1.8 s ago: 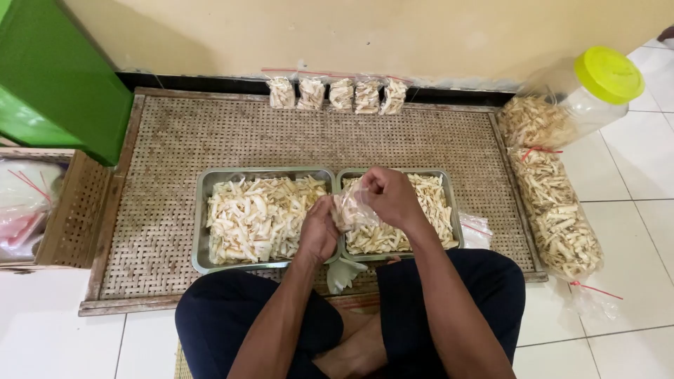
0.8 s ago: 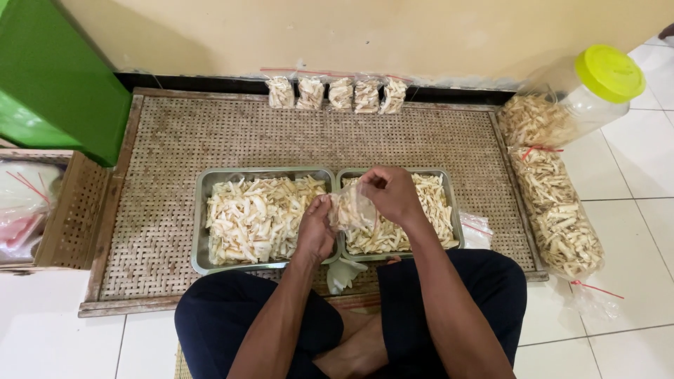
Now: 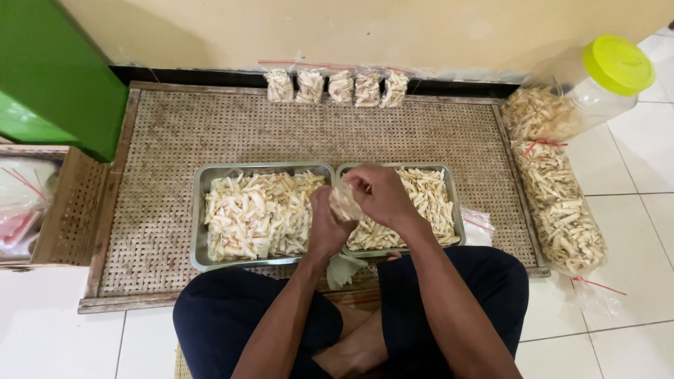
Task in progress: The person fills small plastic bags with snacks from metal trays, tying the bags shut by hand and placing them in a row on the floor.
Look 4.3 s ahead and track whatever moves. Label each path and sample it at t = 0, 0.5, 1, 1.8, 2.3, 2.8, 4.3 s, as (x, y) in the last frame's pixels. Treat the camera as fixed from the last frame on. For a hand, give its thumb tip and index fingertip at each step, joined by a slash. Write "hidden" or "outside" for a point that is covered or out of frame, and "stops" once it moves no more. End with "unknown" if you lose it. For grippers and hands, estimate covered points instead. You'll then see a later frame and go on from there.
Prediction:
small clear zip bag of snack sticks: (344, 202) (330, 200) (333, 201) (337, 205) stops
left hand: (362, 218)/(339, 188) (350, 210)/(320, 186) (350, 209)/(325, 188) (358, 210)/(336, 195) stops
right hand: (355, 188)/(348, 183) (348, 211)/(358, 197) (367, 210)/(370, 207) (362, 199)/(353, 195) (352, 209)/(351, 209) (355, 193)/(347, 191) (355, 199)/(351, 197)

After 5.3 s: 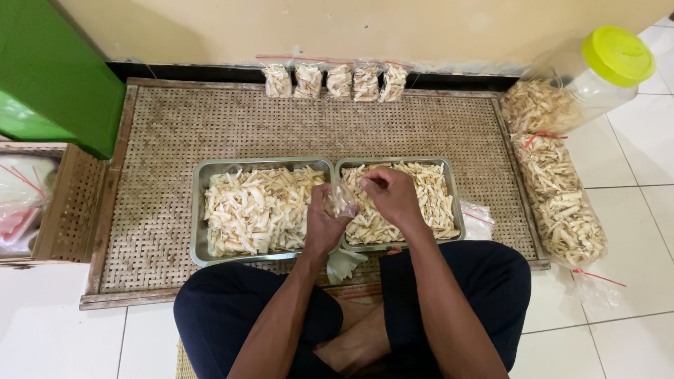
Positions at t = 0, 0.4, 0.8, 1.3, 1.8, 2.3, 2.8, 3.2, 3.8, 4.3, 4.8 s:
small clear zip bag of snack sticks: (341, 200) (335, 200) (335, 200) (339, 203) (340, 203) (338, 203) (339, 205) (344, 204) (346, 192) (350, 195) (354, 188)
left hand: (365, 208)/(339, 188) (359, 204)/(331, 181) (360, 208)/(336, 186) (363, 213)/(342, 193) (364, 212)/(341, 191) (359, 210)/(336, 191) (363, 213)/(339, 193) (363, 219)/(339, 190) (344, 206)/(333, 187) (328, 191)/(338, 183) (332, 195)/(330, 174)
right hand: (365, 184)/(362, 182) (360, 227)/(364, 217) (374, 213)/(373, 211) (357, 204)/(351, 199) (357, 221)/(363, 219) (364, 215)/(369, 220) (353, 212)/(358, 214) (361, 199)/(357, 198) (369, 174)/(367, 180) (369, 197)/(365, 203) (374, 186)/(378, 196)

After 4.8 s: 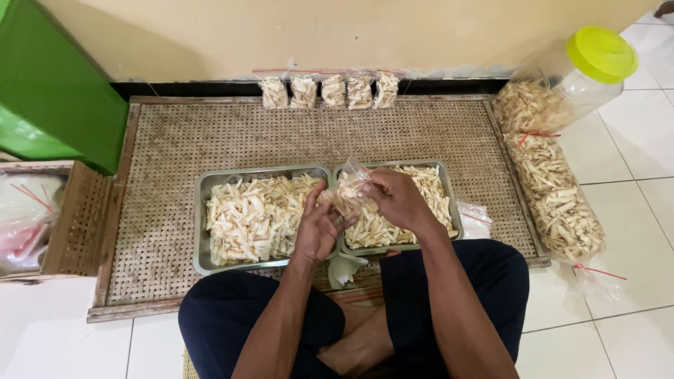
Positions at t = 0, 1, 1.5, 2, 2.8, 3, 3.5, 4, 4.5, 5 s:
small clear zip bag of snack sticks: (348, 192) (347, 193) (344, 198) (336, 205) (327, 208) (330, 208) (337, 209) (337, 209) (341, 213) (341, 216)
left hand: (327, 199)/(325, 180) (345, 209)/(329, 180) (330, 201)/(331, 191) (368, 224)/(341, 192) (351, 213)/(326, 198) (351, 215)/(327, 197) (359, 217)/(335, 195) (360, 220)/(338, 196) (360, 225)/(341, 203) (357, 223)/(343, 206)
right hand: (367, 188)/(371, 198) (367, 196)/(362, 199) (360, 203)/(363, 204) (342, 228)/(352, 227) (359, 216)/(364, 207) (361, 216)/(366, 215) (367, 196)/(365, 192) (346, 205)/(344, 200) (346, 198)/(351, 204) (346, 201)/(344, 201)

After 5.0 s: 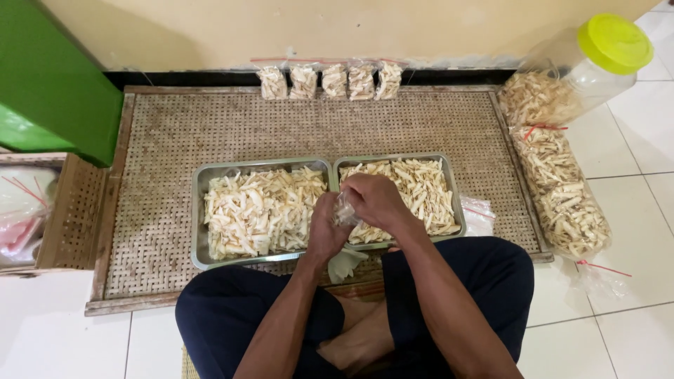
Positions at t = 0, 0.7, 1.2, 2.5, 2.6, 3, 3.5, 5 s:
small clear zip bag of snack sticks: (344, 210) (343, 205) (344, 204) (345, 203) (344, 204) (347, 203) (349, 188) (333, 193)
left hand: (361, 217)/(346, 199) (361, 215)/(339, 196) (362, 215)/(340, 195) (365, 215)/(341, 194) (363, 214)/(341, 194) (364, 210)/(339, 190) (337, 197)/(337, 180) (355, 208)/(330, 189)
right hand: (350, 194)/(347, 194) (365, 219)/(375, 211) (368, 217)/(371, 214) (356, 201)/(353, 194) (356, 203)/(353, 196) (349, 215)/(353, 206) (370, 196)/(367, 192) (370, 188)/(373, 187)

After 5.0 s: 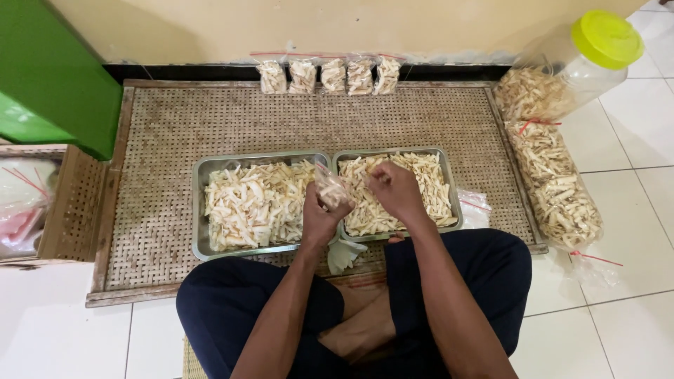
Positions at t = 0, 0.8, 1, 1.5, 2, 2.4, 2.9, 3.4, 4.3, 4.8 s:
pale snack stick: hidden hidden (380, 188) (353, 188) hidden hidden hidden hidden hidden hidden
left hand: (353, 203)/(329, 184) (357, 208)/(333, 187) (358, 208)/(335, 186) (352, 201)/(333, 185) (358, 204)/(336, 184) (330, 187)/(316, 170) (323, 185)/(326, 182) (327, 188)/(329, 186) (314, 188)/(315, 187) (319, 188)/(319, 187)
right hand: (368, 182)/(371, 182) (375, 210)/(374, 208) (375, 196)/(374, 189) (362, 193)/(359, 189) (350, 197)/(351, 191) (357, 190)/(357, 188) (353, 199)/(370, 207) (365, 194)/(352, 189) (368, 213)/(371, 215) (378, 171)/(380, 168)

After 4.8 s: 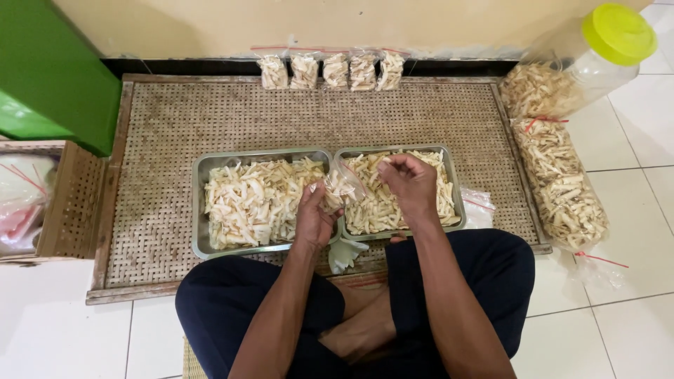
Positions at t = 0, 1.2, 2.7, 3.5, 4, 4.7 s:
right hand: (381, 167)/(383, 164) (366, 173)/(363, 166) (358, 171)/(353, 172) (355, 187)/(356, 195) (355, 192)/(361, 194) (364, 183)/(351, 161)

